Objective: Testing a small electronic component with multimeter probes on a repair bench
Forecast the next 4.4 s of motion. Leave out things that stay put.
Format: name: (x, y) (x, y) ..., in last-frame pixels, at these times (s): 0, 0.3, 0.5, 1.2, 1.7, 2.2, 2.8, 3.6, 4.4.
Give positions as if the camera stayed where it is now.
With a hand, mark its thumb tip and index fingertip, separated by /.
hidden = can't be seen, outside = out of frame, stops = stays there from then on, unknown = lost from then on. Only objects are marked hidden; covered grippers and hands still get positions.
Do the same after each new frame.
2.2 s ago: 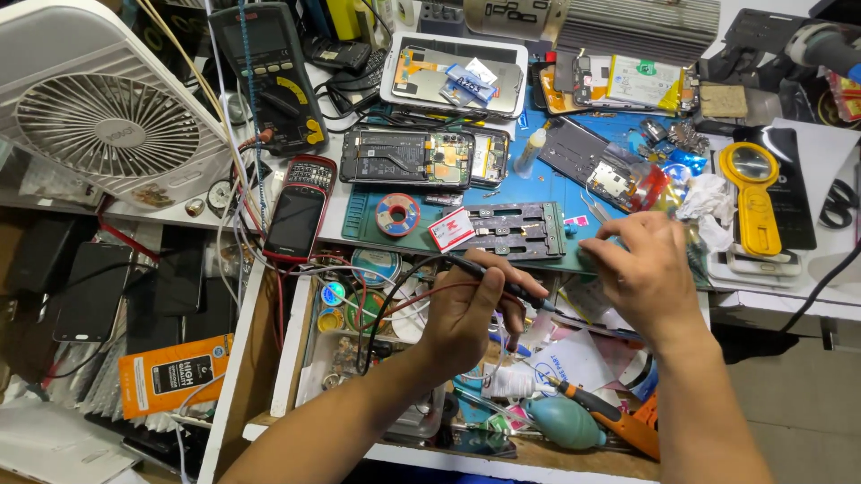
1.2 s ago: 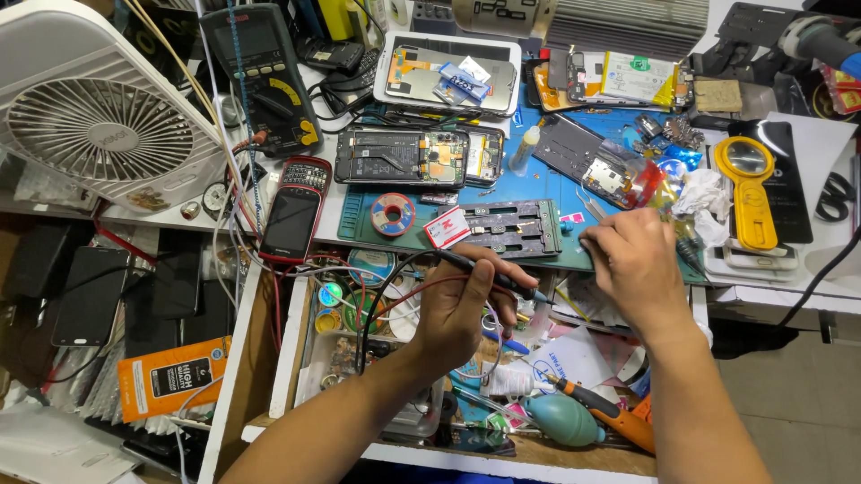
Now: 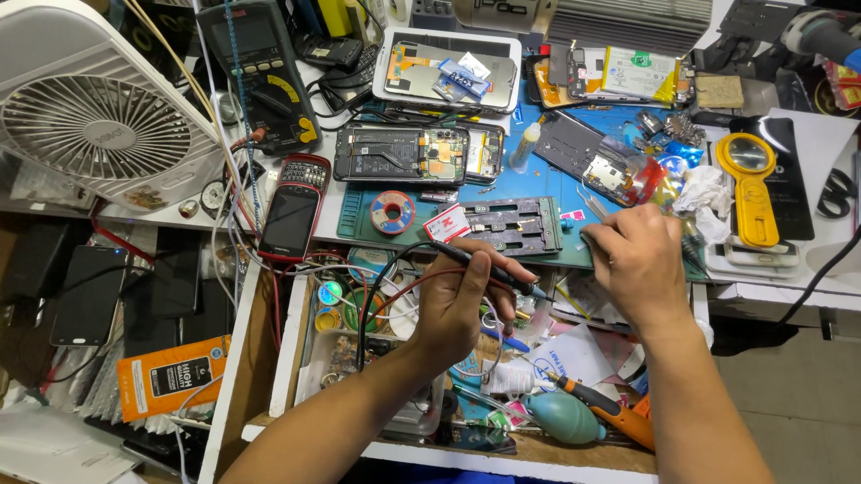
black multimeter probe: (484, 268) (484, 267) (480, 267) (447, 268) (476, 248) (472, 246) (475, 248) (488, 254) (486, 253)
red multimeter probe: hidden hidden hidden (653, 338) (627, 295) (603, 302) (595, 311) stops
metal tweezers: (595, 207) (595, 206) (626, 236) stops
left hand: (480, 254)/(501, 266) (476, 252)/(500, 264) (473, 251)/(494, 262) (498, 271)/(473, 264) (498, 246)/(505, 239) (504, 244)/(505, 238) (508, 247)/(511, 244) (517, 253)/(521, 251) (515, 251)/(520, 250)
right hand: (590, 232)/(588, 234) (599, 228)/(595, 231) (591, 237)/(592, 234) (608, 296)/(614, 285) (596, 274)/(571, 254) (571, 278)/(557, 264) (564, 284)/(553, 274) (563, 282)/(551, 274) (560, 281)/(549, 269)

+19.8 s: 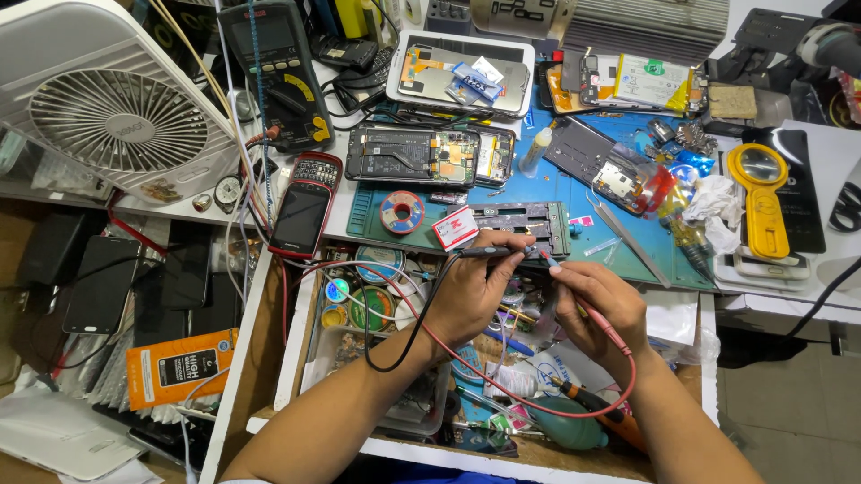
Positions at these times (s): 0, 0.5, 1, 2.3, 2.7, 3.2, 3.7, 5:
black multimeter probe: (490, 250) (492, 251) (492, 252) (480, 252) (546, 326) hidden hidden (537, 404)
red multimeter probe: (595, 316) (594, 315) (594, 316) (601, 317) (558, 368) (528, 327) (528, 415) (526, 391)
left hand: (518, 252)/(523, 247) (518, 252)/(523, 247) (518, 252)/(523, 247) (515, 252)/(518, 245) (543, 337)/(565, 271) (397, 296)/(493, 409) (535, 251)/(540, 196) (529, 231)/(546, 190)
right hand: (561, 284)/(550, 271) (561, 284)/(550, 271) (561, 284)/(550, 272) (571, 293)/(562, 272) (555, 342)/(547, 309) (526, 343)/(544, 343) (515, 416)/(530, 382) (520, 344)/(550, 344)

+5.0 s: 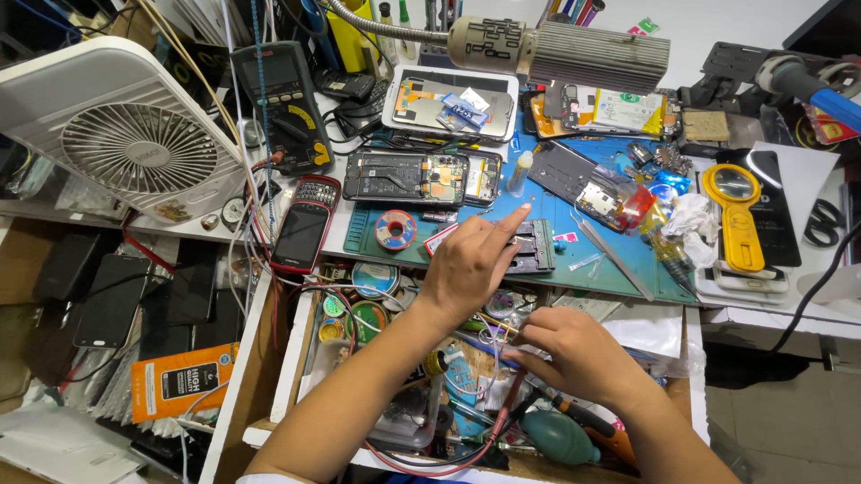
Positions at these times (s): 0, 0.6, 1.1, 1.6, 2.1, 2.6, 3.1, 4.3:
red and white phone battery: (440, 241) (440, 241) (440, 241) (447, 243) (502, 256) (518, 267) (509, 253) (480, 235)
left hand: (515, 246)/(527, 207) (446, 251)/(451, 221) (419, 248)/(429, 223) (449, 262)/(450, 218) (504, 274)/(516, 228) (521, 285)/(529, 239) (512, 273)/(509, 220) (483, 246)/(484, 203)
right hand: (507, 354)/(536, 353) (525, 326)/(532, 325) (533, 310)/(538, 319) (529, 313)/(535, 320) (559, 283)/(554, 294) (610, 264)/(612, 258) (628, 269)/(623, 258) (603, 257)/(602, 256)

